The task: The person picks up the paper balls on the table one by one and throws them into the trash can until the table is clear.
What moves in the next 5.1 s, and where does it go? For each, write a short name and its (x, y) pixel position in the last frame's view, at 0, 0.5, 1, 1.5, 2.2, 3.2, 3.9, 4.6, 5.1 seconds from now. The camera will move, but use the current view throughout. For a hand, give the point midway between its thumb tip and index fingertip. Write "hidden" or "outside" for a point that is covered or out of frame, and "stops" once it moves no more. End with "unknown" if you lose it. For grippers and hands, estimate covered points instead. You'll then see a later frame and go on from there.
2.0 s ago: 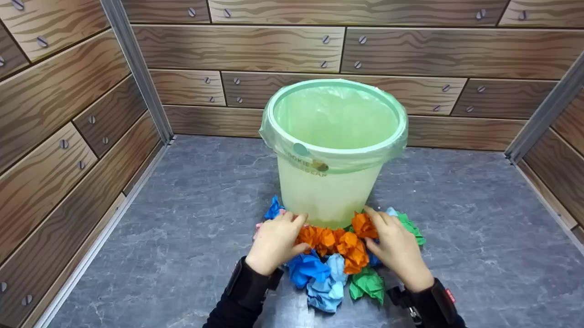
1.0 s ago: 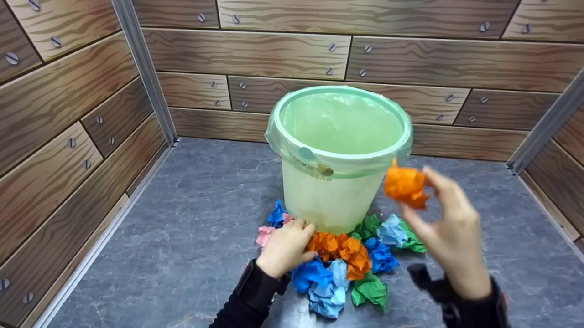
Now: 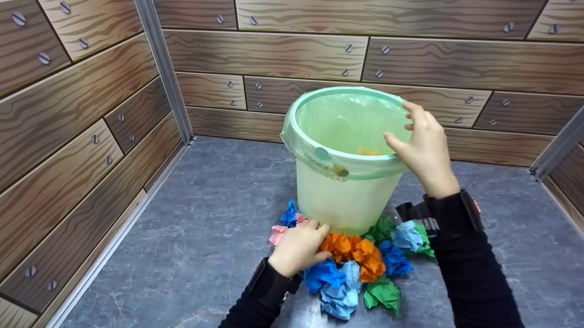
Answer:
orange crumpled paper ball: (328, 243) (328, 243) (328, 243) (328, 243) (328, 243) (329, 242) (327, 239) (325, 234) (329, 229)
left hand: (335, 245) (337, 245) (336, 245) (338, 241) (334, 243) (333, 247) (332, 240) (329, 233) (335, 227)
right hand: (400, 124) (409, 133) (417, 191) (393, 224) (393, 226) (389, 231) (386, 232) stops

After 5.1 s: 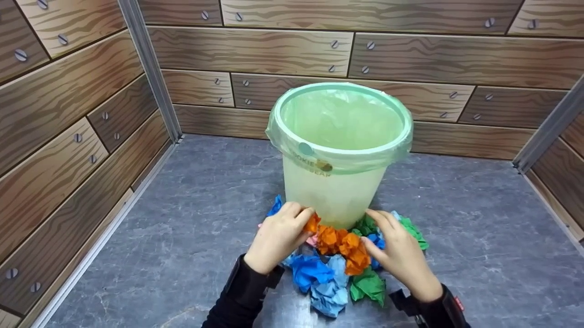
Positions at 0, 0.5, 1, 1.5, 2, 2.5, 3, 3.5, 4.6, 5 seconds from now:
orange crumpled paper ball: (311, 223) (326, 202) (346, 138) (339, 128) hidden hidden hidden hidden hidden hidden
left hand: (320, 221) (335, 205) (354, 144) (350, 128) (350, 134) (334, 189) (329, 221) (325, 224) (323, 227) (323, 229)
right hand: (369, 227) (370, 228) (372, 229) (371, 232) (371, 232) (375, 229) (374, 229) (376, 229) (362, 244) (355, 249)

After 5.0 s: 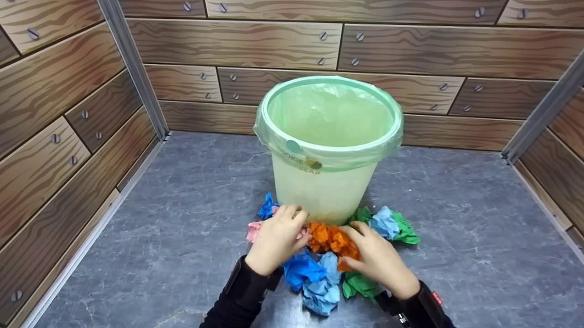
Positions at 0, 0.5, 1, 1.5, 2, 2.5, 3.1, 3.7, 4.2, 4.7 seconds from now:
orange crumpled paper ball: (344, 248) (344, 247) (345, 247) (348, 244) (358, 235) (372, 227) (373, 219) (396, 136) (373, 117) hidden
right hand: (346, 245) (346, 244) (348, 244) (352, 241) (364, 233) (379, 226) (383, 219) (411, 144) (390, 119) (388, 125)

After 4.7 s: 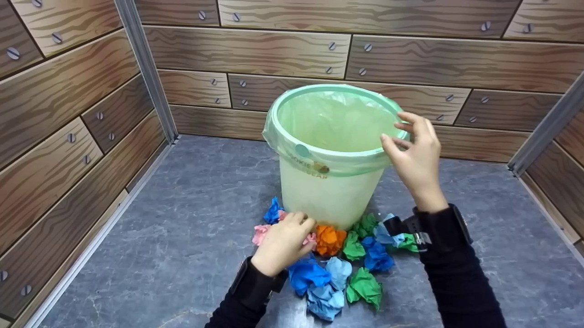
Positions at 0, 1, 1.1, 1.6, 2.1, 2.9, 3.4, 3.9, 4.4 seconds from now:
pink crumpled paper ball: (283, 216) (283, 216) (283, 216) (283, 216) (283, 216) (283, 216) (283, 216) (283, 216) (311, 229)
left hand: (319, 235) (320, 235) (320, 235) (319, 235) (318, 234) (315, 232) (305, 223) (298, 225) (307, 230)
right hand: (395, 131) (375, 210) (372, 215) (361, 231) stops

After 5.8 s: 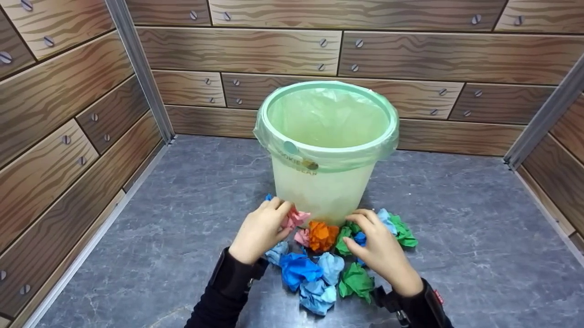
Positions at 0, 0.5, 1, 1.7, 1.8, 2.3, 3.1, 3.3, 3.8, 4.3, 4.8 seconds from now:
pink crumpled paper ball: (296, 218) (331, 220) (356, 146) hidden hidden hidden hidden hidden hidden hidden hidden
dark blue crumpled paper ball: (269, 198) (269, 198) (269, 198) (269, 198) (269, 198) (269, 198) (269, 198) (269, 198) (269, 198) (277, 214) (280, 213)
left hand: (300, 220) (338, 215) (358, 146) (335, 147) (331, 165) (315, 206) (303, 208) (296, 204) (285, 207) (286, 213) (284, 217)

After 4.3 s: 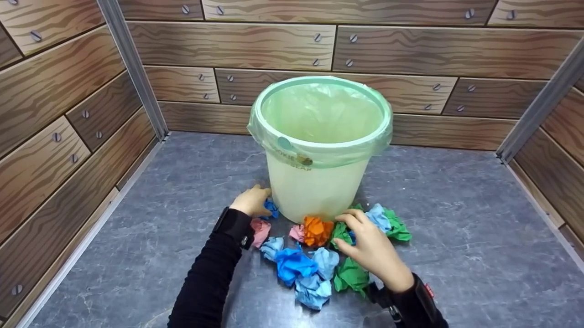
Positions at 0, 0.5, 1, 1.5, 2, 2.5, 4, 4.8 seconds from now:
dark blue crumpled paper ball: (270, 209) (272, 209) (273, 202) (276, 195) (291, 193) (327, 143) hidden hidden
left hand: (281, 209) (280, 213) (278, 205) (284, 199) (302, 197) (333, 147) (316, 216) (311, 217)
right hand: (341, 232) (341, 232) (341, 233) (341, 233) (340, 234) (339, 234) (345, 231) (379, 213)

